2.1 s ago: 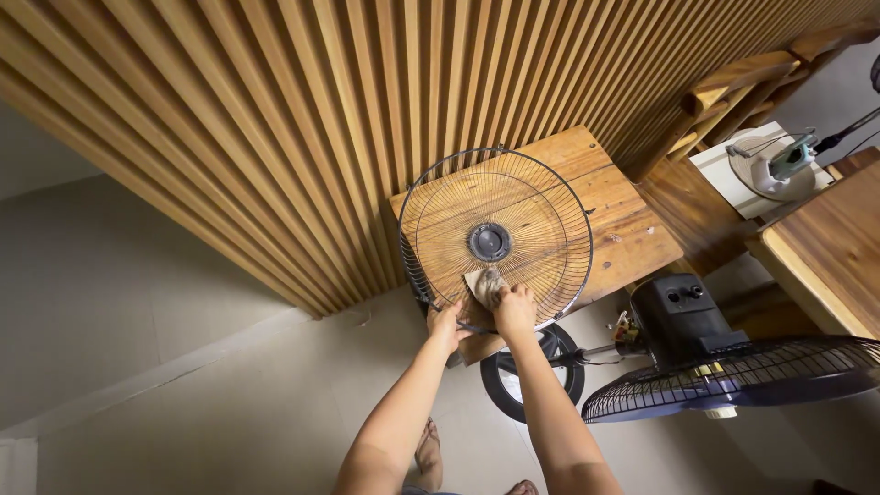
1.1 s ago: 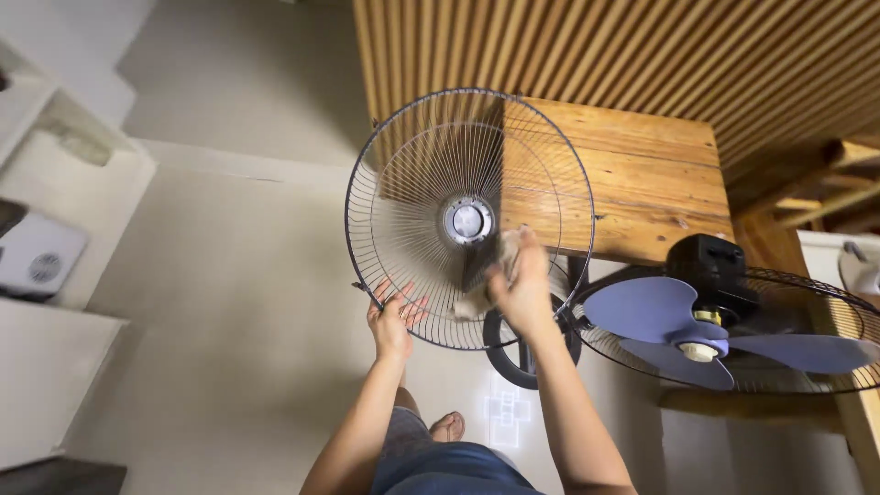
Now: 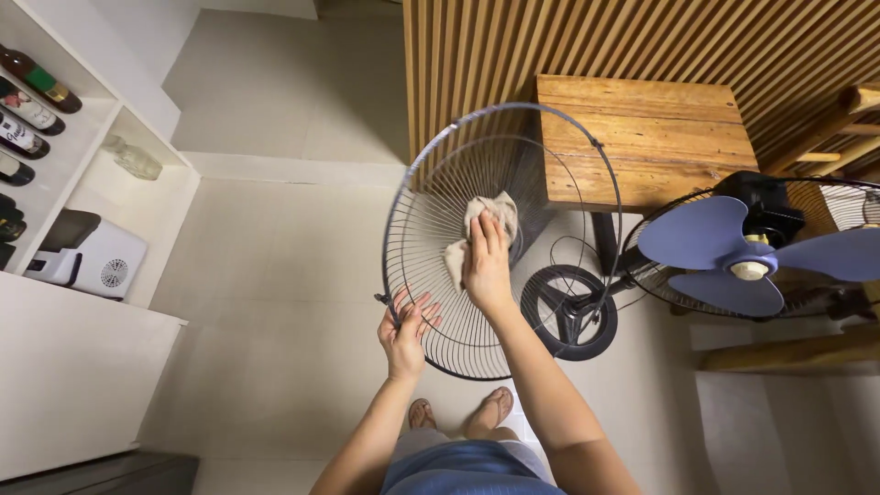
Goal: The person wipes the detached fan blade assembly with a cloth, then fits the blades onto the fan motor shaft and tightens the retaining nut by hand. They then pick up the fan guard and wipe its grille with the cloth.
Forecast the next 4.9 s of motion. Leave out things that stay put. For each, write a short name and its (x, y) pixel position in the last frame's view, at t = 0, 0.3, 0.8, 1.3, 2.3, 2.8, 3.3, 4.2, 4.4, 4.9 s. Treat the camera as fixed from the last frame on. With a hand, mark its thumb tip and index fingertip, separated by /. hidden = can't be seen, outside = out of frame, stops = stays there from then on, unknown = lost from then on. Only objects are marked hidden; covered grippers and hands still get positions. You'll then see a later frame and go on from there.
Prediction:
round black wire fan guard: (498, 241) (501, 247) (508, 267) (499, 279) (508, 286) (503, 273) (514, 257) (521, 253) (526, 242) (520, 233)
beige cleaning cloth: (484, 234) (479, 254) (544, 233) (521, 231) (538, 235) (534, 291) (533, 274) (491, 280) (494, 273) (467, 293)
left hand: (415, 309)/(410, 288) (408, 303)/(405, 282) (415, 314)/(415, 291) (429, 328)/(422, 299) (423, 320)/(420, 298) (430, 317)/(425, 298) (435, 309)/(428, 284) (458, 308)/(444, 279) (460, 305)/(446, 277) (451, 290)/(442, 266)
right hand: (466, 247)/(475, 221) (464, 282)/(459, 262) (563, 232)/(576, 216) (509, 252)/(512, 237) (531, 261)/(532, 235) (518, 320)/(522, 291) (527, 286)/(541, 263) (482, 310)/(484, 280) (482, 305)/(485, 276) (465, 323)/(457, 298)

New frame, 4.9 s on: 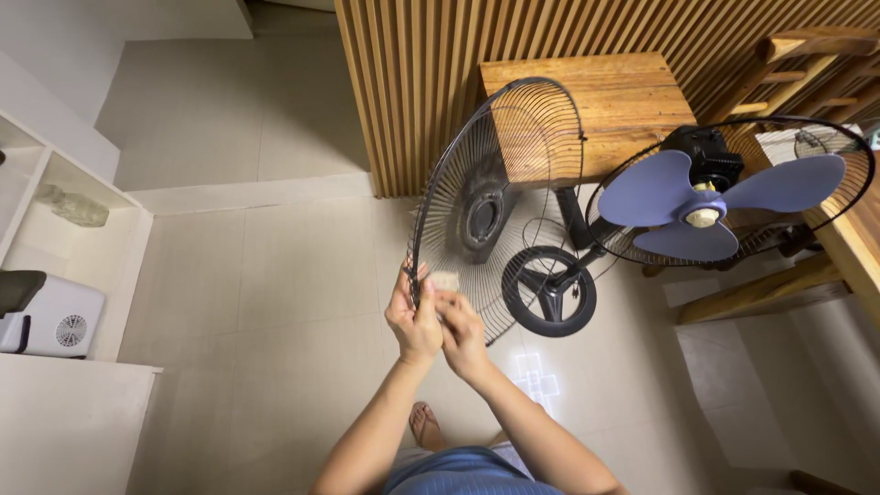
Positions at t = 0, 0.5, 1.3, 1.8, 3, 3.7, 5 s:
round black wire fan guard: (485, 217) (495, 219) (500, 224) (515, 241) (504, 250) (517, 247) (503, 232)
beige cleaning cloth: (444, 285) (447, 280) (475, 282) (444, 264) (470, 255) (464, 238) (481, 226)
left hand: (427, 284)/(414, 262) (428, 281)/(422, 262) (428, 269)/(426, 255) (438, 283)/(440, 277) (435, 281)/(424, 260) (436, 280)/(432, 263) (431, 269)/(424, 253)
right hand: (447, 315)/(435, 291) (444, 312)/(433, 291) (483, 286)/(471, 271) (434, 285)/(436, 270) (469, 276)/(467, 259) (465, 259)/(464, 230) (466, 252)/(478, 220)

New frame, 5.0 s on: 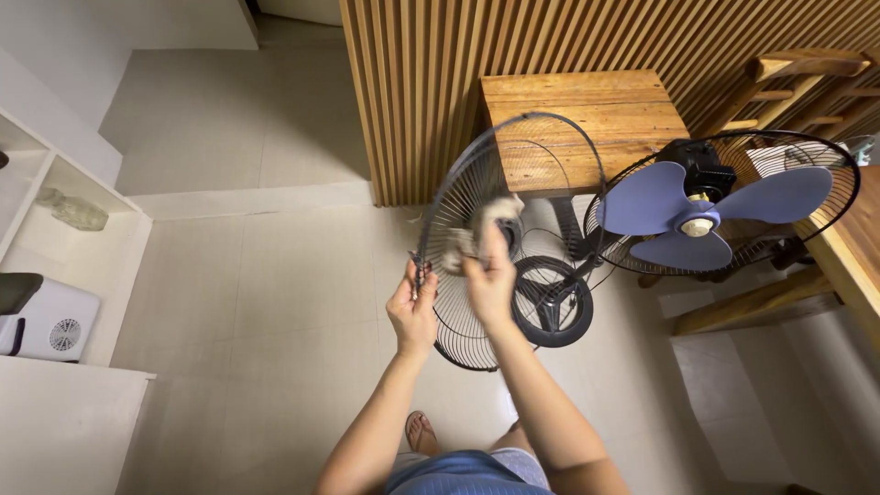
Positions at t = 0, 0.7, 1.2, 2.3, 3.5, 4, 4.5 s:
round black wire fan guard: (503, 239) (488, 223) (492, 225) (515, 199) (505, 233) (495, 256) (503, 250)
beige cleaning cloth: (481, 232) (478, 284) (481, 262) (454, 296) (513, 233) (487, 261) (497, 257)
left hand: (432, 275)/(425, 259) (414, 270)/(403, 247) (427, 275)/(411, 250) (428, 255)/(420, 231) (428, 275)/(413, 250) (424, 287)/(412, 266) (429, 287)/(417, 262)
right hand: (466, 258)/(479, 227) (503, 310)/(487, 288) (472, 291)/(464, 263) (462, 304)/(453, 295) (510, 256)/(520, 227) (493, 274)/(488, 270) (495, 278)/(488, 256)

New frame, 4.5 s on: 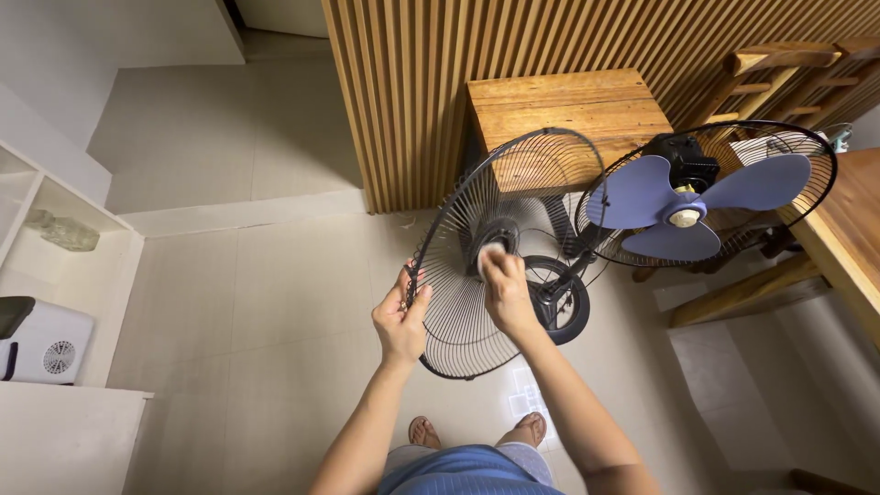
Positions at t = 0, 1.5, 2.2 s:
round black wire fan guard: (496, 249) (501, 227) (495, 198)
beige cleaning cloth: (491, 257) (477, 259) (452, 302)
left hand: (425, 289)/(412, 265) (426, 278)/(414, 254) (421, 248)/(409, 226)
right hand: (490, 277)/(482, 256) (478, 276)/(470, 254) (471, 346)/(443, 310)

